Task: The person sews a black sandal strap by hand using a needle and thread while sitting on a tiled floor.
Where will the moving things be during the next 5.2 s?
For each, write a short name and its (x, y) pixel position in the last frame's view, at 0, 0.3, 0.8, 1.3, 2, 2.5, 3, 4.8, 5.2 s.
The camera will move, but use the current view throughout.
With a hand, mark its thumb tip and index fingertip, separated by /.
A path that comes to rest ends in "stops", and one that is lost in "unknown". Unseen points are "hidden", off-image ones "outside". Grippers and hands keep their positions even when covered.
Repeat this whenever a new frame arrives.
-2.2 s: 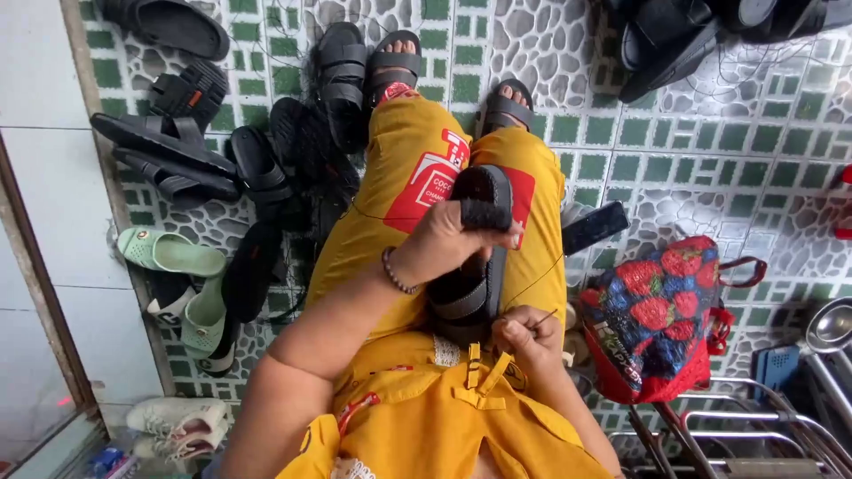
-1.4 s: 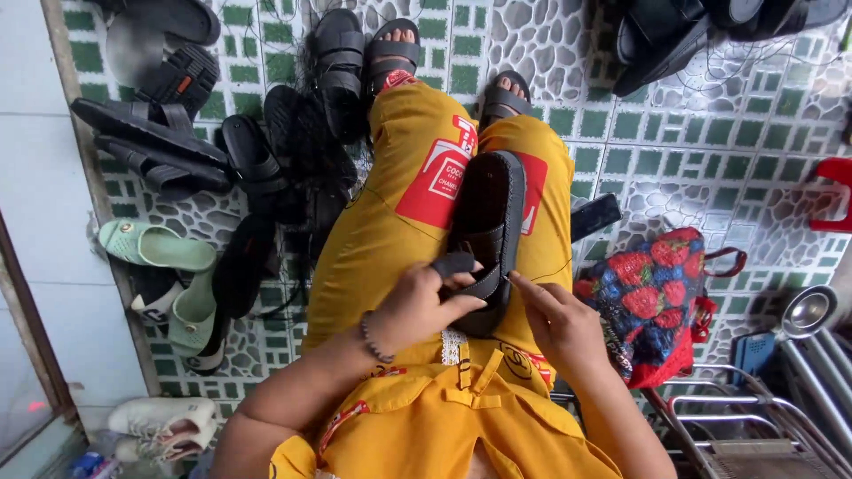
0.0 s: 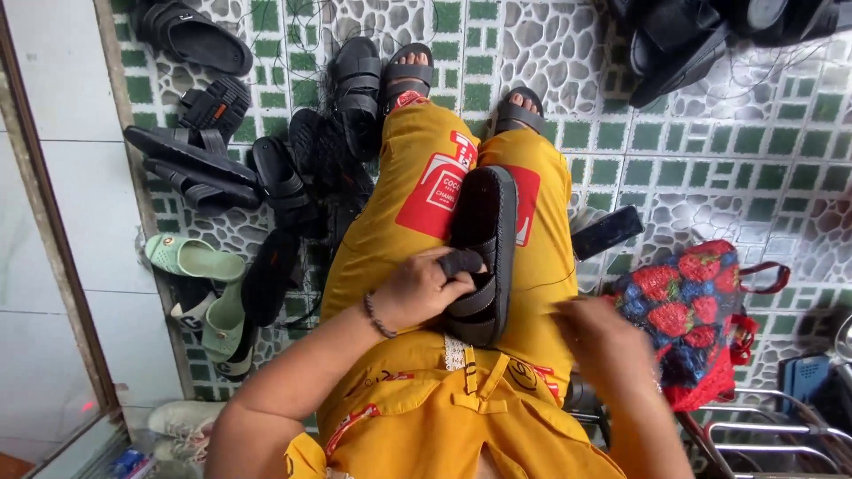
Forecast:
black strap sandal: (479, 255) (478, 255) (482, 259) (482, 255) (479, 259) (481, 250) (487, 257) (509, 230) (489, 256)
sewing awl with dark handle: hidden (593, 351) (709, 370) (799, 384) (549, 308) (540, 299) (529, 289) hidden hidden
black thread: (532, 315) (541, 285) (542, 282) (550, 298) (539, 275) hidden hidden hidden (546, 278)
left hand: (475, 285)/(459, 288) (447, 241)/(439, 231) (479, 273)/(463, 274) (258, 207)/(246, 216) (500, 243)/(508, 239) (383, 182)/(361, 177) (500, 266)/(508, 216) (483, 265)/(491, 261) (470, 257)/(459, 257)
right hand: (555, 316)/(551, 308) (570, 357)/(569, 346) (558, 297)/(576, 288) (851, 364)/(828, 376) (516, 302)/(514, 309) (603, 292)/(588, 288) (537, 300)/(517, 277) (547, 267)/(531, 238) (595, 322)/(588, 283)

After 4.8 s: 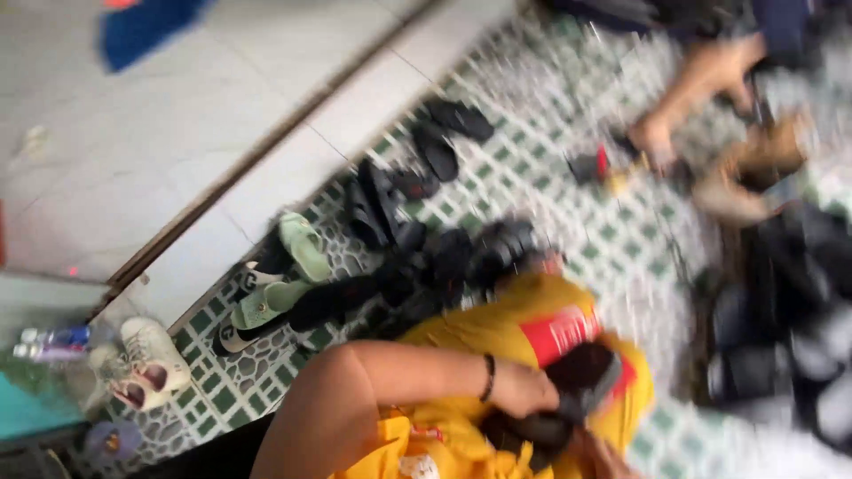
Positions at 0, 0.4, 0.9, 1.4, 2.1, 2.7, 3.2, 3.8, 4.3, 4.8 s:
black strap sandal: (559, 399) (541, 403) (536, 400) (533, 393) (544, 385) (533, 399) (552, 388) stops
sewing awl with dark handle: hidden hidden hidden hidden hidden hidden (580, 433) (573, 422) (580, 434) (654, 450)
black thread: hidden (592, 449) (588, 446) (588, 457) hidden hidden hidden hidden hidden (610, 429)
left hand: (538, 404)/(543, 407) (550, 380)/(542, 374) (561, 408)/(536, 394) (436, 234)/(440, 225) (563, 384)/(575, 394) (630, 320)/(634, 322) (553, 387)/(548, 378) (553, 397)/(527, 385) (546, 401)/(538, 390) (559, 396)/(536, 392)
right hand: (585, 449)/(585, 413) outside outside outside (559, 442)/(551, 434) (599, 420)/(588, 427) (581, 444)/(576, 415) (567, 423)/(571, 418) (572, 436)/(575, 418) outside/(651, 447)

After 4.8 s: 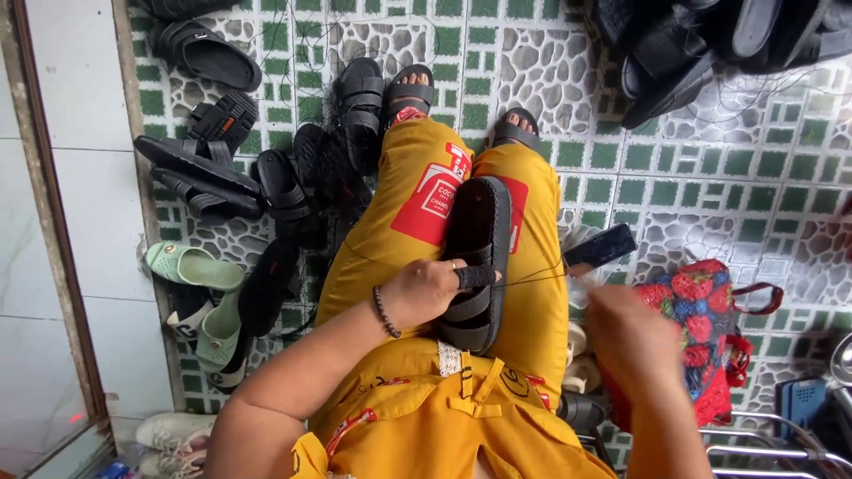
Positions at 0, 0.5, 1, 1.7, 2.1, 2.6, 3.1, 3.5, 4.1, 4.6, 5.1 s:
sewing awl with dark handle: (580, 270) (537, 325) hidden hidden hidden hidden hidden (506, 310) (519, 298) (513, 288) (537, 290)
left hand: (475, 282)/(453, 292) (466, 255)/(466, 246) (421, 231)/(424, 224) (442, 282)/(424, 245) (480, 229)/(492, 232) (367, 198)/(366, 194) (494, 289)/(469, 264) (437, 304)/(431, 272) (392, 247)/(380, 196) (478, 243)/(484, 233) (483, 240)/(493, 227)
right hand: (580, 306)/(578, 269) (509, 322)/(521, 294) (517, 285)/(522, 265) (539, 302)/(543, 273) (493, 291)/(489, 305) (585, 288)/(591, 279) (487, 325)/(511, 284) (477, 316)/(508, 278) (518, 301)/(506, 280) (519, 297)/(500, 274) (524, 300)/(510, 274)

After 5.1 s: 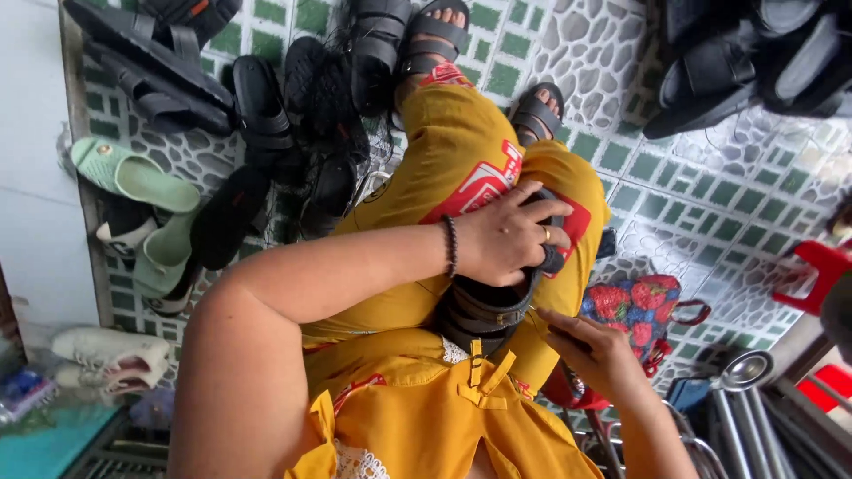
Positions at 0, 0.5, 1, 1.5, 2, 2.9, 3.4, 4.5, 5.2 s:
sewing awl with dark handle: (566, 335) (547, 331) (545, 337) (535, 325) (532, 321) (549, 339) (558, 350) hidden hidden
black thread: hidden hidden hidden hidden hidden (547, 324) (523, 322) hidden hidden
left hand: (522, 269)/(535, 257) (508, 284)/(505, 254) (482, 295)/(473, 283) (447, 210)/(437, 215) (489, 303)/(487, 289) (497, 264)/(488, 261) (482, 270)/(467, 276) (468, 281)/(479, 235) (575, 198)/(584, 194)
right hand: (549, 341)/(541, 310) (527, 332)/(527, 308) (531, 331)/(532, 310) (528, 324)/(528, 312) (522, 324)/(526, 305) (582, 353)/(589, 318) (530, 338)/(538, 329) unknown

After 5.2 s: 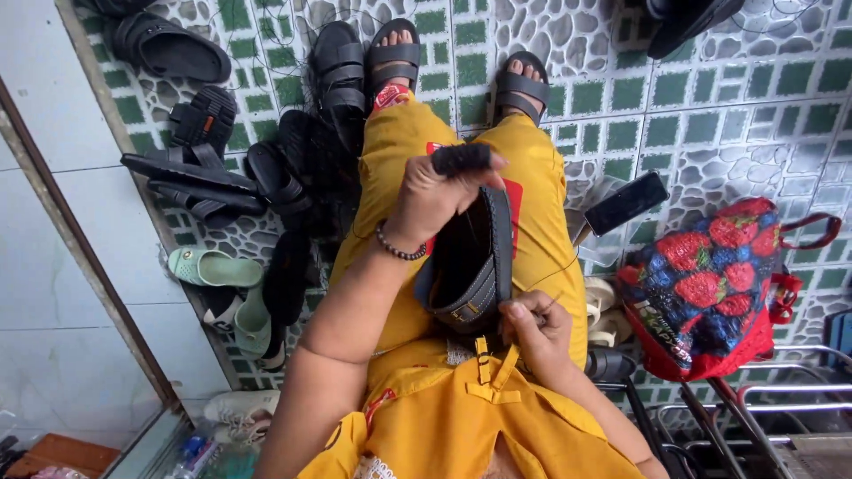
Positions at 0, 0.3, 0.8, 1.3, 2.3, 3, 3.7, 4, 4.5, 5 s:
sewing awl with dark handle: hidden hidden (527, 302) (526, 292) (546, 299) (546, 299) (521, 290) (505, 287) (515, 286) (537, 291)
left hand: (491, 168)/(501, 161) (457, 154)/(467, 148) (472, 264)/(488, 224) (499, 262)/(491, 236) (475, 288)/(466, 287) (422, 244)/(414, 244) (430, 288)/(408, 270) (440, 291)/(439, 281) (474, 264)/(474, 234) (494, 263)/(496, 238)
right hand: (514, 303)/(505, 308) (543, 283)/(534, 286) (533, 312)/(513, 284) (534, 301)/(515, 284) (553, 269)/(548, 241) (493, 324)/(490, 310) (514, 306)/(513, 285) (493, 294)/(498, 278) (509, 296)/(504, 274) (541, 300)/(512, 280)

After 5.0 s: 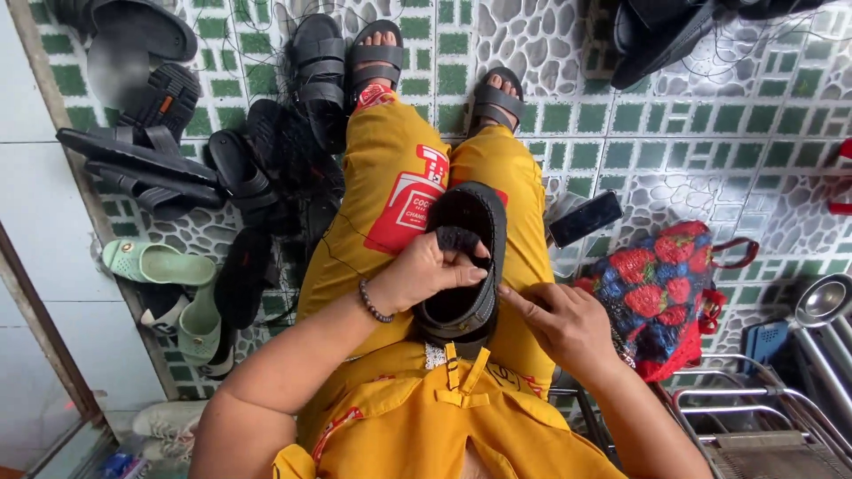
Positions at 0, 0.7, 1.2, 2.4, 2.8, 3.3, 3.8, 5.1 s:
black strap sandal: (461, 266) (460, 279) (459, 282) (461, 277) (473, 278) (458, 264) (466, 278) (453, 272)
sewing awl with dark handle: (522, 302) (563, 340) (501, 344) (718, 336) (535, 300) hidden hidden (494, 312)
black thread: hidden hidden hidden (538, 301) (542, 286) (548, 264) hidden hidden
left hand: (483, 273)/(485, 249) (441, 228)/(442, 216) (449, 284)/(453, 280) (298, 201)/(301, 169) (440, 293)/(433, 289) (466, 178)/(473, 175) (455, 288)/(427, 278) (458, 312)/(441, 297)
right hand: (526, 310)/(501, 290) (545, 347)/(550, 302) (482, 343)/(469, 328) (789, 331)/(786, 325) (520, 304)/(524, 285) (501, 283)/(490, 286) (485, 367)/(493, 325) (495, 328)/(480, 303)

